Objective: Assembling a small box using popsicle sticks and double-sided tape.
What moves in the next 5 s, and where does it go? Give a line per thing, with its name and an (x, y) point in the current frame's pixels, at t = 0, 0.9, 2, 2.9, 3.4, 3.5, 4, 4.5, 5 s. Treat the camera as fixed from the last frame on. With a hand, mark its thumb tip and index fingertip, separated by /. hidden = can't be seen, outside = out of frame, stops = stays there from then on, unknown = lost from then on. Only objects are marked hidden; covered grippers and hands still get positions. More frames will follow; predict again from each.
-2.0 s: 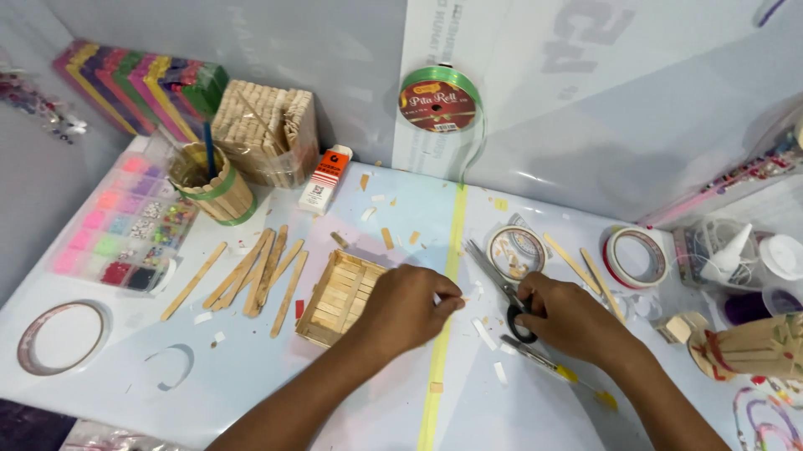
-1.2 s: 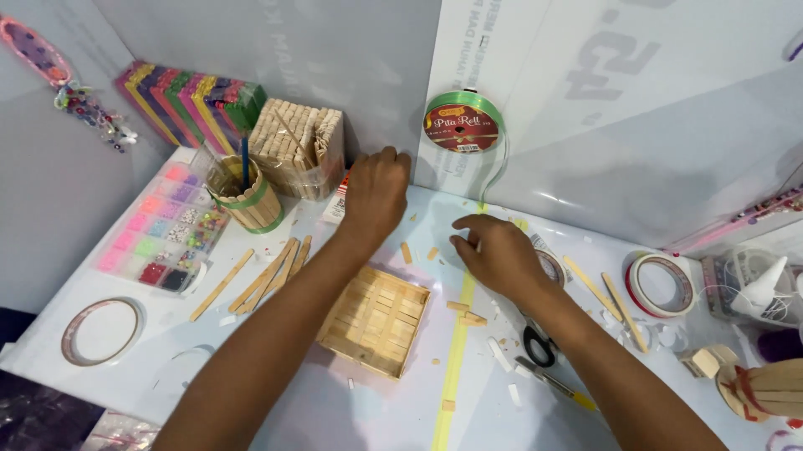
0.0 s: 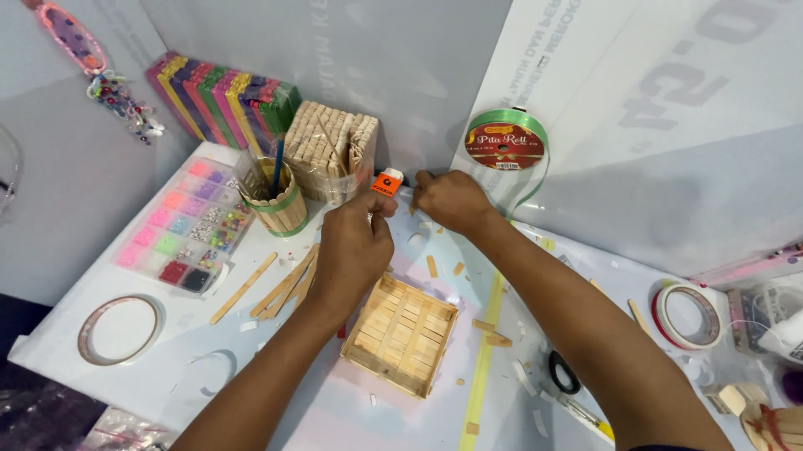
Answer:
orange and white glue carton: (384, 188) (378, 195) (378, 195) (373, 198) stops
left hand: (375, 217)/(394, 209) (395, 228)/(407, 220) (414, 227)/(414, 216) (442, 228)/(419, 209) (442, 228)/(418, 206) (444, 228)/(419, 205) (448, 229)/(422, 204) (449, 229)/(423, 204) (441, 241)/(419, 210)
right hand: (434, 188)/(434, 199) (426, 183)/(428, 197) (428, 180)/(430, 187) (429, 181)/(428, 183) (434, 175)/(432, 186) (434, 178)/(432, 187) (437, 185)/(438, 195) (440, 181)/(437, 187) (447, 204)/(447, 202)

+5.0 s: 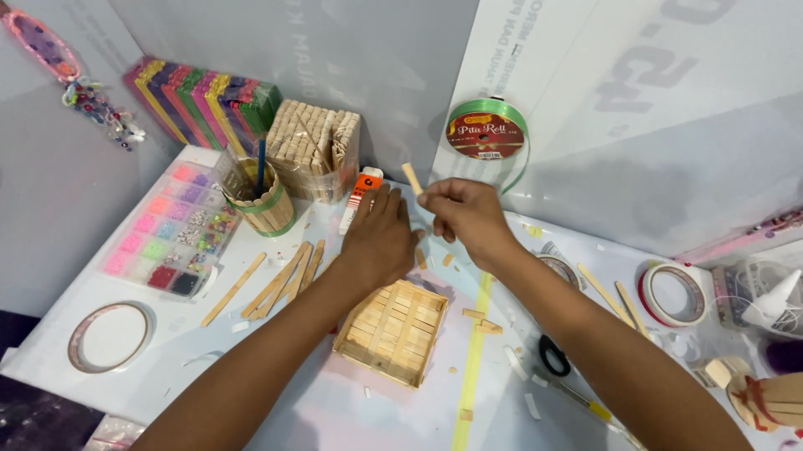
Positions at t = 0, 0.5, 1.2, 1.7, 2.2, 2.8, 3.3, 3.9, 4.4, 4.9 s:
short popsicle stick piece: (413, 179) (489, 247) (468, 274) (509, 306) (518, 322) (523, 321) (530, 330) (531, 335) stops
short popsicle stick piece: (491, 326) (491, 326) (487, 330) (514, 316) (511, 319) (519, 325) (522, 331) (521, 336) stops
left hand: (422, 236)/(400, 205) (508, 232)/(509, 259) (478, 268)/(475, 265) (503, 314)/(511, 304) (519, 333)/(525, 330) (522, 323)/(529, 327) (521, 324)/(527, 333) (515, 323)/(522, 322) (529, 343)/(535, 329) (530, 339)/(537, 330)
right hand: (426, 198)/(426, 197) (492, 271)/(494, 270) (505, 336)/(503, 332) (528, 326)/(525, 319) (526, 328)/(523, 323) (523, 333)/(532, 313) (544, 337)/(545, 323) stops

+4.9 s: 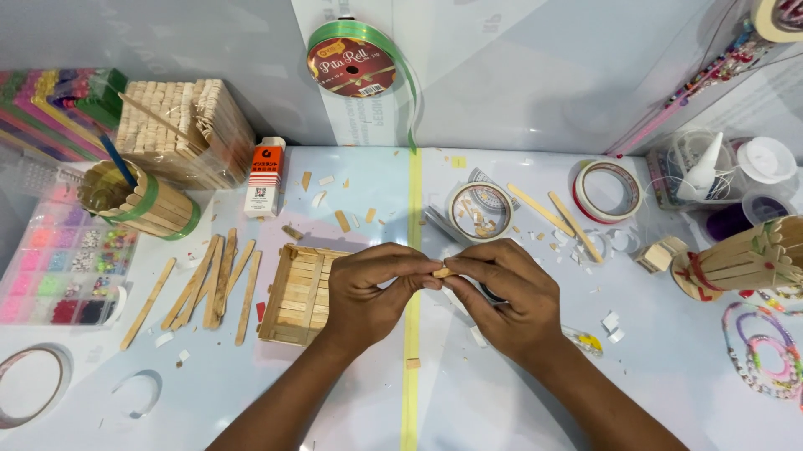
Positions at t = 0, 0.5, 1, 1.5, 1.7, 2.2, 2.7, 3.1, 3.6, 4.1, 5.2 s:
black-handled scissors: (445, 228) (445, 228) (445, 228) (445, 228) (445, 228) (445, 228) (445, 228) (474, 252) (469, 252) stops
short popsicle stick piece: (440, 272) (446, 275) (445, 275) (450, 265) (444, 264) (445, 271) (446, 264) (411, 233) (408, 230) (414, 232) (272, 173)
left hand: (438, 274)/(441, 263) (435, 275)/(441, 261) (440, 277)/(443, 264) (424, 264)/(424, 236) (424, 262)/(422, 234) (431, 269)/(435, 253) (425, 271)/(432, 275) (390, 241)/(397, 244) (389, 239)/(396, 242) (393, 241)/(401, 244) (265, 190)/(277, 182)
right hand: (451, 273)/(443, 260) (454, 280)/(450, 262) (451, 280)/(446, 264) (447, 280)/(453, 249) (464, 268)/(452, 262) (458, 275)/(451, 275) (469, 264)/(459, 259) (494, 279)/(495, 245) (494, 285)/(489, 255) (493, 285)/(486, 254) (492, 285)/(481, 252)

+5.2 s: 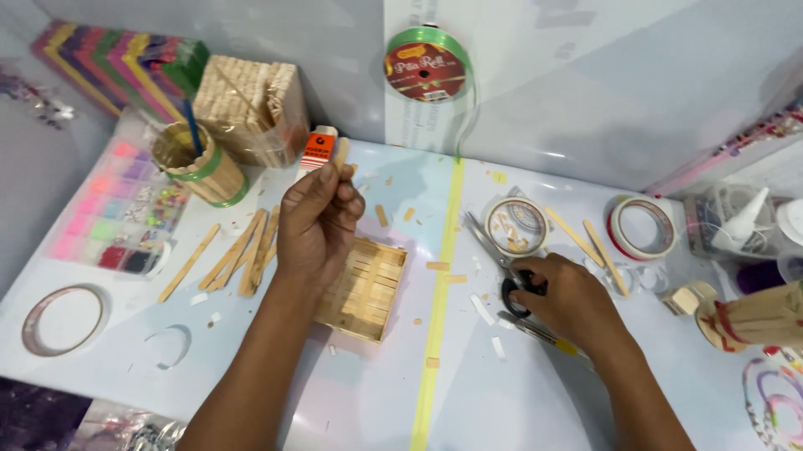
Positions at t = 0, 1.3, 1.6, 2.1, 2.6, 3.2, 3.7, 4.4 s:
black-handled scissors: (502, 262) (491, 246) (491, 246) (491, 246) (491, 246) (505, 261) (517, 284) (480, 321)
short popsicle stick piece: (340, 155) (500, 284) (490, 282) (496, 284) (502, 288) (472, 257) (470, 254) (475, 264)
left hand: (330, 170)/(343, 164) (486, 284)/(479, 301) (461, 253)/(471, 270) (485, 287)/(492, 272) (487, 294)/(498, 283) (452, 258)/(456, 263) (456, 257)/(456, 263) (465, 266)/(465, 268)
right hand: (521, 297)/(514, 265) (499, 291)/(495, 286) (502, 285)/(497, 288) (509, 287)/(500, 288) (495, 294)/(490, 289) (518, 297)/(521, 269) (514, 311)/(505, 279) (467, 350)/(466, 321)

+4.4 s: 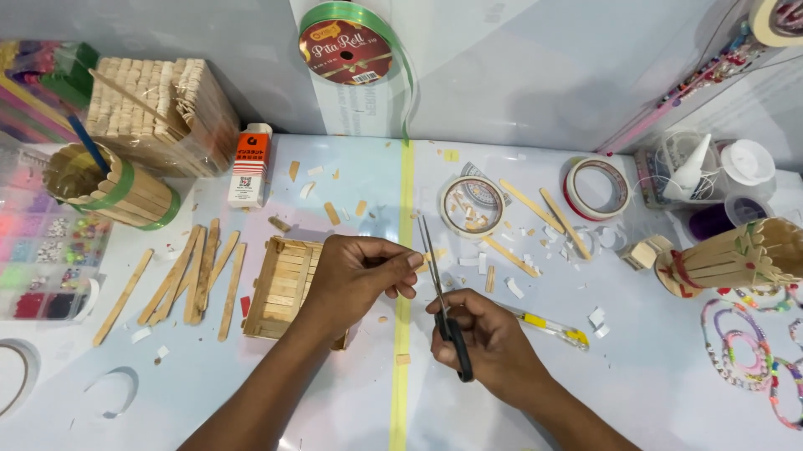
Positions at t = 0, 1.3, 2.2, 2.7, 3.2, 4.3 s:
black-handled scissors: (443, 313) (429, 312) (424, 314) (496, 240) (496, 235) (483, 236)
short popsicle stick piece: (430, 256) (419, 276) (413, 268) (399, 236) (402, 235) (411, 248)
left hand: (419, 260)/(421, 261) (421, 275)/(417, 287) (414, 268)/(408, 280) (393, 239)/(397, 235) (396, 242)/(398, 231) (275, 216)/(274, 182)
right hand: (432, 347)/(429, 315) (411, 333)/(413, 331) (401, 331)/(412, 331) (500, 283)/(505, 248) (514, 274)/(515, 238) (424, 254)/(418, 245)

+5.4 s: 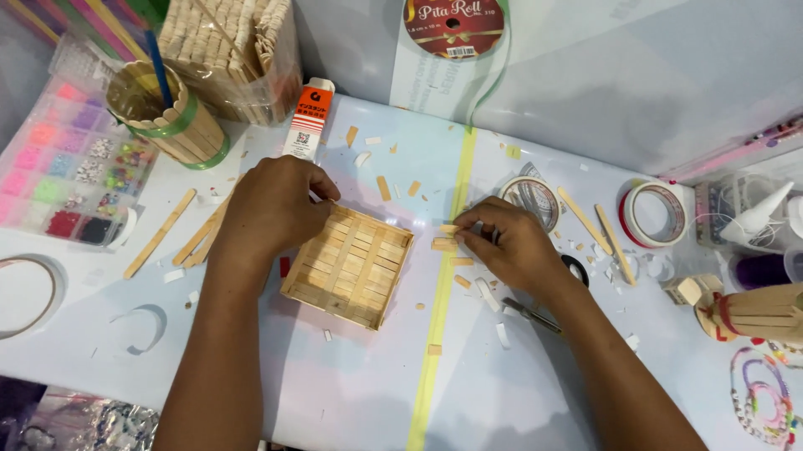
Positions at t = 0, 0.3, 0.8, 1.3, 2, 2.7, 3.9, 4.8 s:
small popsicle-stick box: (349, 266) (352, 262) (374, 236) (379, 228) (374, 245) (361, 260) (375, 269) (375, 269)
small wooden stick piece: (463, 262) (463, 262) (459, 261) (460, 263) (474, 232) (485, 236) (462, 218) (437, 208)
left hand: (320, 209)/(330, 199) (324, 206)/(333, 199) (333, 186)/(346, 174) (335, 178)/(350, 166) (330, 189)/(340, 185) (334, 214)/(340, 202) (448, 229)/(468, 211) (432, 201)/(435, 186)
right hand: (463, 236)/(455, 226) (465, 240)/(457, 234) (471, 260)/(461, 255) (472, 267)/(469, 265) (485, 245)/(481, 233) (498, 231)/(494, 219) (481, 218)/(474, 216) (497, 212)/(495, 202)

